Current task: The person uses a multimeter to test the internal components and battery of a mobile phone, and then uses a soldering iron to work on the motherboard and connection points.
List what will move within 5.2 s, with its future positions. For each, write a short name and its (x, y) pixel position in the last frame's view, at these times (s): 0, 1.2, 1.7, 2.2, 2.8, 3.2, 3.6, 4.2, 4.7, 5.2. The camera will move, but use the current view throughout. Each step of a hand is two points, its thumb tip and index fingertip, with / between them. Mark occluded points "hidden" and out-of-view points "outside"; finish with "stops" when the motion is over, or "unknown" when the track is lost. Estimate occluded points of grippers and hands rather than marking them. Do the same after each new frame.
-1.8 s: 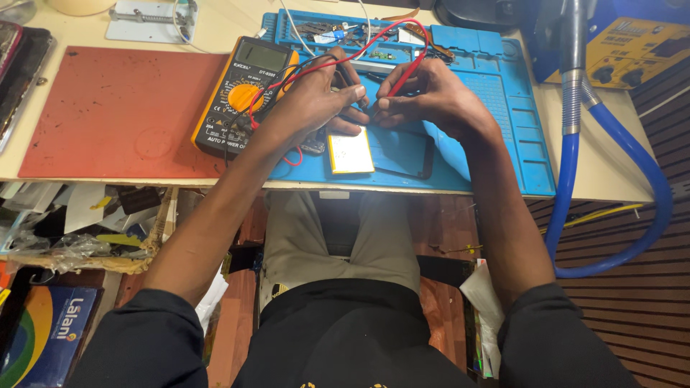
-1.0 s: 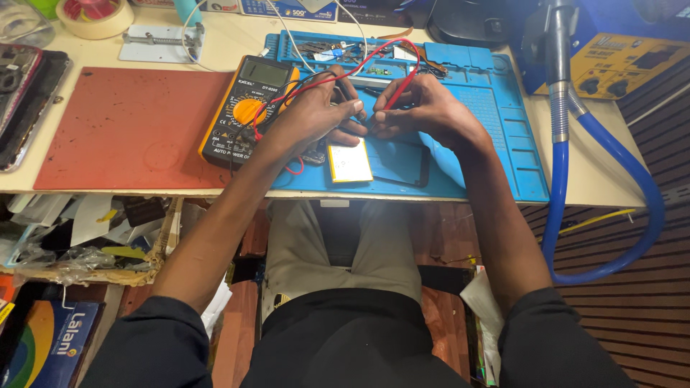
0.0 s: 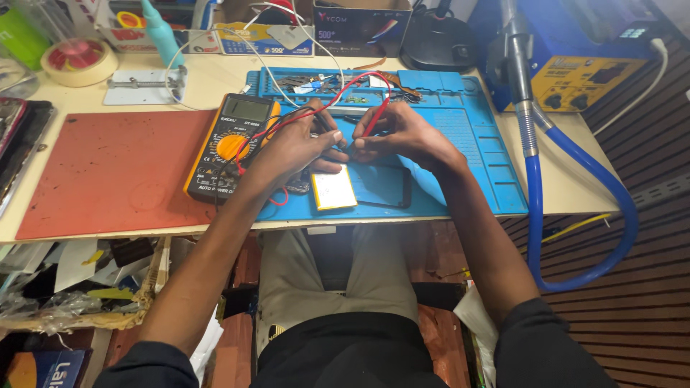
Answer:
red multimeter probe: (373, 121) (358, 120) (358, 122) (356, 123) (356, 123) (354, 124) (354, 124) (282, 124) (237, 167) (237, 167)
black multimeter probe: (326, 125) (323, 123) (321, 123) (321, 123) (321, 123) (319, 124) (319, 124) (214, 102) hidden hidden
left hand: (339, 133)/(333, 128) (339, 133)/(331, 127) (338, 133)/(332, 127) (338, 134)/(331, 127) (337, 134)/(329, 128) (337, 133)/(329, 130) (337, 134)/(330, 130) (234, 117)/(221, 119) (224, 130)/(208, 135) (238, 136)/(215, 142)
right hand: (359, 146)/(359, 140) (358, 145)/(358, 136) (357, 143)/(357, 139) (356, 147)/(355, 141) (357, 146)/(357, 140) (356, 148)/(357, 142) (356, 148)/(357, 141) (316, 152)/(307, 122) (307, 167)/(293, 146) (330, 142)/(324, 129)

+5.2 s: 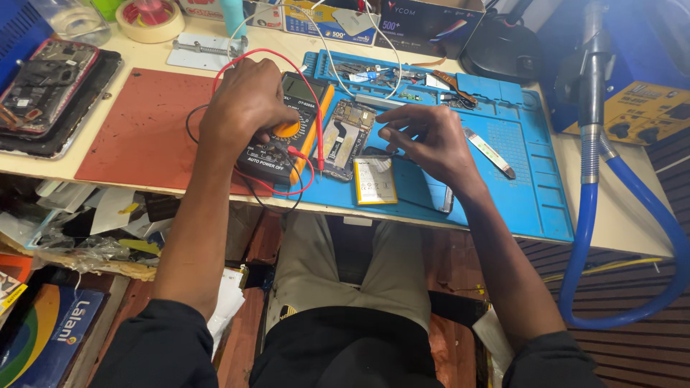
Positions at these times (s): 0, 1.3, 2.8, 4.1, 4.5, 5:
orange and black digital multimeter: (285, 129) (253, 128) (241, 119) stops
silver phone battery with yellow edges: (375, 181) (375, 181) (388, 140) (416, 163) stops
left hand: (294, 116)/(272, 118) (281, 134)/(247, 93) (392, 113)/(392, 100) (370, 160)/(338, 124) (372, 148)/(342, 121) (373, 151)/(345, 111)
right hand: (385, 135)/(380, 122) (413, 152)/(403, 136) (423, 111)/(411, 109) (460, 106)/(454, 95) (448, 136)/(453, 120) (432, 128)/(427, 112)

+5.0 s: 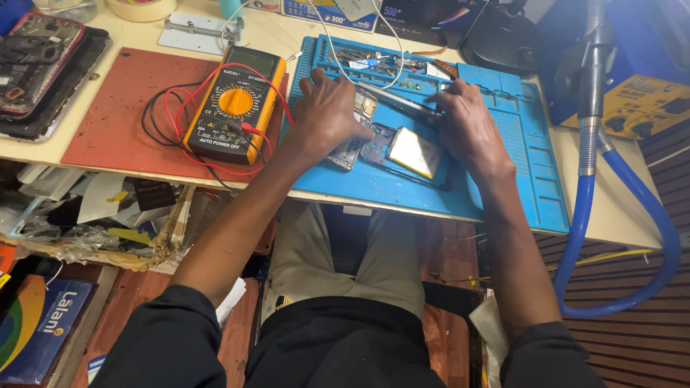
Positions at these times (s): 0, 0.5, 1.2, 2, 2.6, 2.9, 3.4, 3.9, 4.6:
opened phone body with exposed motherboard: (353, 127) (360, 117) (402, 121) (379, 133) (375, 134) (378, 135) (372, 138) stops
grey pen-shaped soldering tool: (401, 102) (413, 101) (450, 68) (492, 61) (489, 60) (489, 61) (483, 64) stops
left hand: (371, 140)/(343, 98) (366, 117)/(351, 64) (392, 106)/(414, 75) (365, 60)/(389, 87) (363, 57)/(387, 87) (363, 55)/(386, 91) (360, 57)/(386, 92) (358, 55)/(383, 95) (356, 47)/(383, 89)
right hand: (432, 116)/(427, 99) (435, 122)/(426, 95) (454, 87)/(445, 94) (467, 67)/(486, 49) (460, 68)/(480, 54) (457, 69)/(478, 56) (449, 72)/(466, 58) stops

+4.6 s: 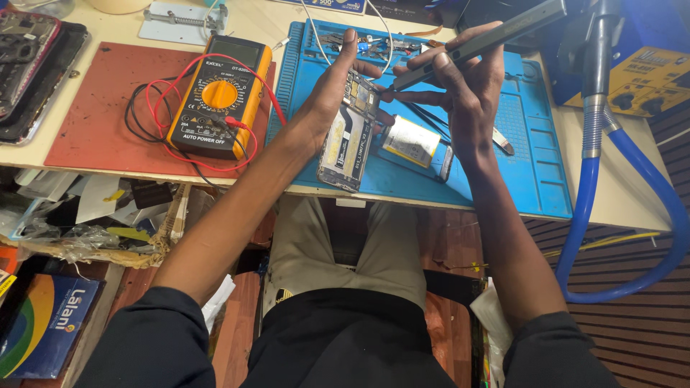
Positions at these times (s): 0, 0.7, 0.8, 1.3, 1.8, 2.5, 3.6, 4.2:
left hand: (344, 28)/(376, 74) (344, 29)/(377, 71) (344, 28)/(377, 70) (346, 29)/(379, 70) (347, 33)/(379, 70) (351, 33)/(383, 73) (355, 49)/(381, 72) (355, 38)/(384, 76)
right hand: (443, 55)/(458, 39) (441, 56)/(459, 40) (441, 56)/(459, 40) (440, 57)/(457, 41) (442, 54)/(457, 39) (445, 58)/(460, 42) (451, 53)/(466, 34) (458, 50)/(474, 30)

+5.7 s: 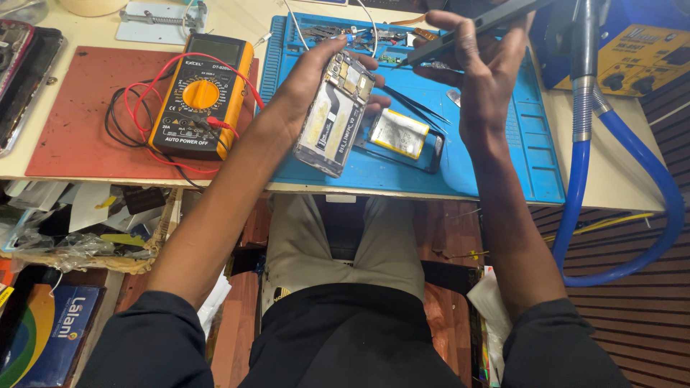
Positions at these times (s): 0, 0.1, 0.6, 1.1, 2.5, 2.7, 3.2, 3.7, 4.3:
opened phone body with exposed motherboard: (334, 114) (336, 114) (338, 120) (340, 124) (340, 130) stops
grey pen-shaped soldering tool: (478, 26) (479, 24) (467, 31) (465, 30) (460, 34) stops
left hand: (340, 37)/(371, 66) (337, 37)/(376, 66) (342, 44)/(375, 72) (348, 41)/(386, 83) (344, 34)/(386, 98) (337, 31)/(384, 99) stops
right hand: (466, 23)/(488, 3) (472, 21)/(482, 17) (436, 36)/(459, 13) (429, 40)/(455, 15) (420, 44)/(448, 24) (419, 46)/(447, 26) stops

